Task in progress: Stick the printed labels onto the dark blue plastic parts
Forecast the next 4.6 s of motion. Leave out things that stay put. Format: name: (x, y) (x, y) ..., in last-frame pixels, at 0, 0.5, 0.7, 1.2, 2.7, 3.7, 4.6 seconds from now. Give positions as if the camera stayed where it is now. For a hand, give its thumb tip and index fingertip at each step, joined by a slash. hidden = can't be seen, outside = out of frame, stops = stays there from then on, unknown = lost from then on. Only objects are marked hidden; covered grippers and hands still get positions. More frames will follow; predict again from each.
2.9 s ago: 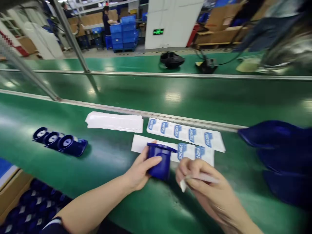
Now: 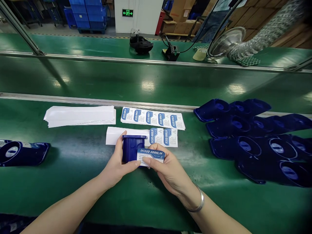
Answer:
dark blue plastic housing: (133, 149) (133, 150) (133, 149) (133, 150) (126, 146) (137, 159) (146, 165)
blue and white printed label: (150, 157) (150, 157) (150, 157) (150, 156) (143, 151) (141, 168) (144, 167)
left hand: (140, 159)/(126, 130) (140, 159)/(128, 132) (140, 159)/(127, 131) (140, 159)/(127, 131) (132, 148)/(126, 133) (134, 167)/(135, 144) (138, 152)/(154, 166)
right hand: (145, 157)/(150, 156) (146, 157)/(149, 154) (146, 157)/(148, 154) (146, 157)/(147, 153) (157, 146)/(154, 144) (155, 151)/(157, 165) (162, 146)/(150, 138)

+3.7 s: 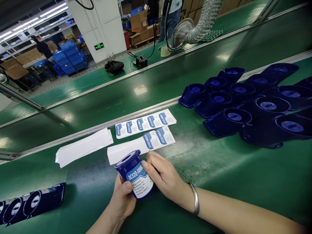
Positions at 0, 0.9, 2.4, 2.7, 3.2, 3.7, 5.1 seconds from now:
dark blue plastic housing: (134, 174) (145, 176) (142, 177) (144, 174) (140, 180) (141, 176) (145, 174)
blue and white printed label: (140, 180) (144, 179) (139, 182) (141, 179) (137, 187) (137, 182) (144, 178)
left hand: (131, 182)/(133, 158) (135, 165)/(154, 173) (141, 171)/(145, 167) (157, 188)/(145, 165) (137, 166)/(142, 169) (153, 182)/(146, 171) (158, 191)/(151, 165)
right hand: (145, 160)/(152, 172) (149, 154)/(141, 148) (150, 174)/(142, 153) (150, 172)/(143, 150) (147, 185)/(138, 156) (142, 176)/(138, 150) (142, 154)/(141, 144)

